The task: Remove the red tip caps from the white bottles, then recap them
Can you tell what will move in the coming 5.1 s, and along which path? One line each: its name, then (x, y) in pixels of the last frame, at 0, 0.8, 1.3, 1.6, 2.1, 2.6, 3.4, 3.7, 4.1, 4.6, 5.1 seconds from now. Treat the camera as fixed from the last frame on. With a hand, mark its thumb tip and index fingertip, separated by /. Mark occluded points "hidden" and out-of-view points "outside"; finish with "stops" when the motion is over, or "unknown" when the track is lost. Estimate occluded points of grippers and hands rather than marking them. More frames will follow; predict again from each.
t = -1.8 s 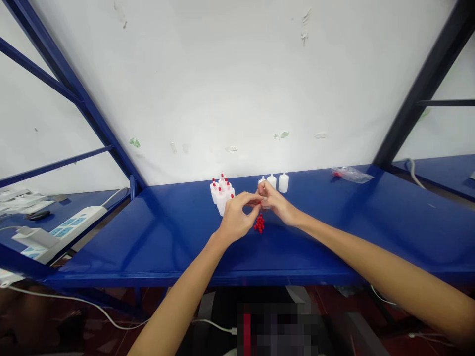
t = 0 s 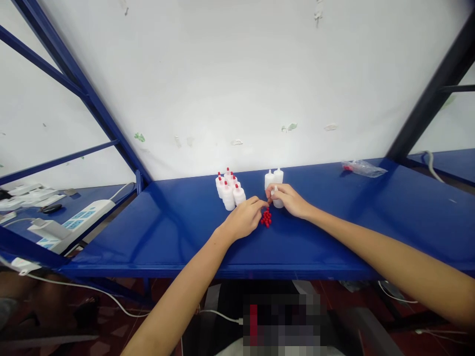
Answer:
white plastic bottle: (278, 198) (286, 193) (279, 195) (275, 197) (275, 198) (273, 199) (268, 202) hidden hidden hidden (251, 202)
left hand: (261, 210)/(272, 208) (255, 206)/(260, 205) (262, 213)/(275, 212) (263, 213)/(272, 211) (263, 212)/(269, 212) (263, 211)/(266, 212) (261, 203)/(264, 202) (259, 202)/(261, 200) (261, 201)/(263, 196) (264, 206)/(269, 205) (245, 201)/(249, 197)
right hand: (272, 197)/(269, 199) (281, 189)/(279, 194) (272, 187)/(273, 199) (269, 190)/(270, 200) (268, 190)/(268, 202) (266, 194)/(264, 197) (267, 198)/(267, 206) (264, 199)/(263, 203) (260, 198)/(265, 204) (260, 203)/(268, 210) (269, 190)/(271, 198)

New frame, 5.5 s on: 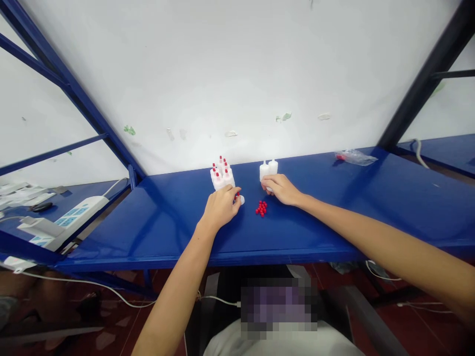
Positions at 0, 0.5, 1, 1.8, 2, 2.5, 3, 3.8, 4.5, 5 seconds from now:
left hand: (238, 198)/(241, 191) (259, 188)/(262, 184) (260, 190)/(263, 189) (257, 186)/(256, 186) (235, 176)/(232, 177) (241, 190)/(240, 184) (258, 204)/(273, 202) (259, 194)/(263, 192) (252, 187)/(254, 185) (235, 184)/(237, 179)
right hand: (263, 182)/(266, 192) (258, 184)/(266, 199) (257, 188)/(261, 199) (258, 184)/(261, 198) (260, 182)/(264, 195) (259, 186)/(256, 188) (264, 184)/(265, 195) (257, 190)/(264, 199) (256, 187)/(255, 190) (256, 186)/(257, 189)

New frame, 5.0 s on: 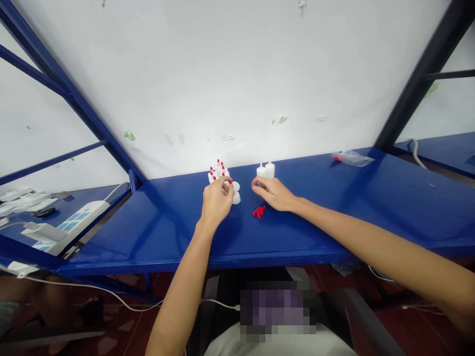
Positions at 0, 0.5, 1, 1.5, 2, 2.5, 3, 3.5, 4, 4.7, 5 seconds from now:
white plastic bottle: (270, 171) (270, 171) (270, 171) (270, 171) (270, 171) (270, 171) (269, 173) (278, 181) (267, 184) stops
left hand: (232, 187)/(234, 182) (245, 189)/(247, 183) (255, 195)/(258, 188) (260, 200)/(262, 194) (228, 182)/(228, 180) (234, 186)/(233, 179) (255, 205)/(265, 204) (262, 213)/(269, 208) (270, 211)/(268, 210) (269, 211)/(272, 212) (268, 203)/(270, 202)
right hand: (253, 188)/(254, 191) (255, 189)/(250, 189) (254, 192)/(247, 189) (260, 197)/(252, 190) (261, 188)/(256, 190) (276, 154)/(271, 154) (267, 159)/(262, 158) (272, 170)/(272, 174) (263, 183)/(264, 185) (261, 189)/(261, 192) (261, 187)/(259, 188)

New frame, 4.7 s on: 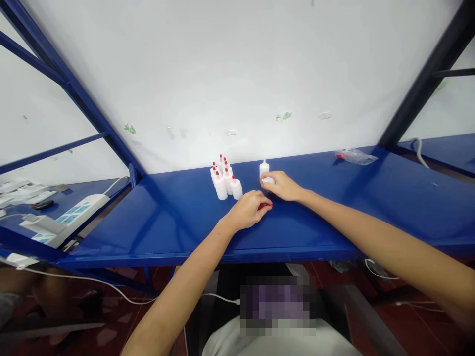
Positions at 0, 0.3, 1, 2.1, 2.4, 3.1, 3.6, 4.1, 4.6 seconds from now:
white plastic bottle: (268, 183) (269, 181) (267, 188) (231, 206) (231, 205) stops
red tip cap: hidden (270, 199) (258, 184) (229, 201) hidden hidden hidden hidden (227, 195)
left hand: (271, 207)/(274, 208) (271, 199)/(273, 198) (258, 187)/(259, 186) (229, 204)/(228, 208) (241, 198)/(241, 197) (259, 196)/(263, 195) (229, 190)/(227, 192) (229, 194)/(227, 195) (254, 211)/(252, 211)
right hand: (264, 184)/(263, 188) (264, 183)/(261, 184) (259, 187)/(261, 193) (257, 180)/(258, 191) (254, 186)/(262, 199) (253, 191)/(263, 203) (258, 183)/(257, 193) (256, 182)/(256, 193) (255, 185)/(255, 191)

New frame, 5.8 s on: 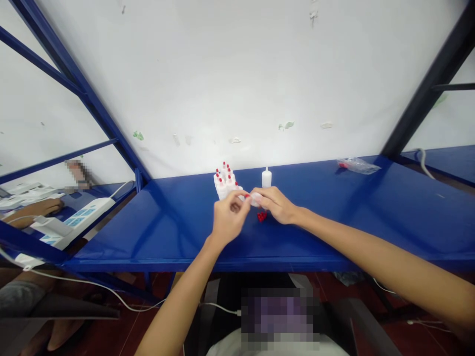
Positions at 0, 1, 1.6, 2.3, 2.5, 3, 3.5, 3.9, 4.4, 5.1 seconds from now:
left hand: (248, 198)/(248, 196) (241, 180)/(239, 178) (254, 211)/(257, 210) (259, 216)/(261, 215) (259, 216)/(260, 216) (257, 201)/(258, 200) (260, 205)/(264, 203) (262, 206)/(265, 204) (231, 200)/(231, 198) (227, 202)/(229, 197)
right hand: (254, 197)/(259, 207) (258, 194)/(259, 200) (257, 187)/(268, 197) (262, 183)/(265, 196) (263, 183)/(266, 195) (260, 195)/(263, 200) (257, 203)/(257, 203) (261, 204)/(255, 201) (263, 193)/(257, 196) (258, 191)/(267, 204)

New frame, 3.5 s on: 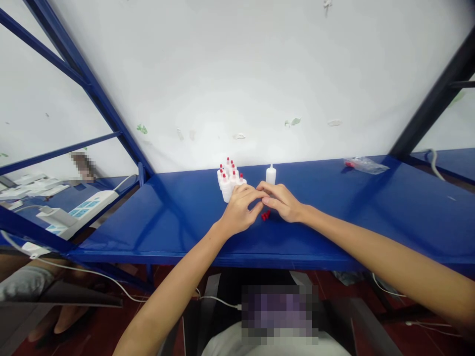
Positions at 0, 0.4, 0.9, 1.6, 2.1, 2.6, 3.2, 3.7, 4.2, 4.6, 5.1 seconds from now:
left hand: (264, 201)/(268, 199) (266, 203)/(269, 201) (234, 195)/(235, 193) (230, 197)/(233, 192) (261, 202)/(268, 195) (268, 207)/(275, 200) (232, 189)/(233, 185) (252, 216)/(258, 214) (265, 220)/(262, 221) (264, 220)/(267, 217) (262, 211)/(262, 209)
right hand: (261, 199)/(261, 199) (265, 200)/(259, 197) (267, 190)/(261, 192) (261, 187)/(271, 200) (262, 198)/(261, 200) (269, 204)/(266, 202) (268, 191)/(263, 186) (260, 186)/(252, 184) (260, 188)/(251, 182) (258, 193)/(251, 189) (261, 192)/(255, 186)

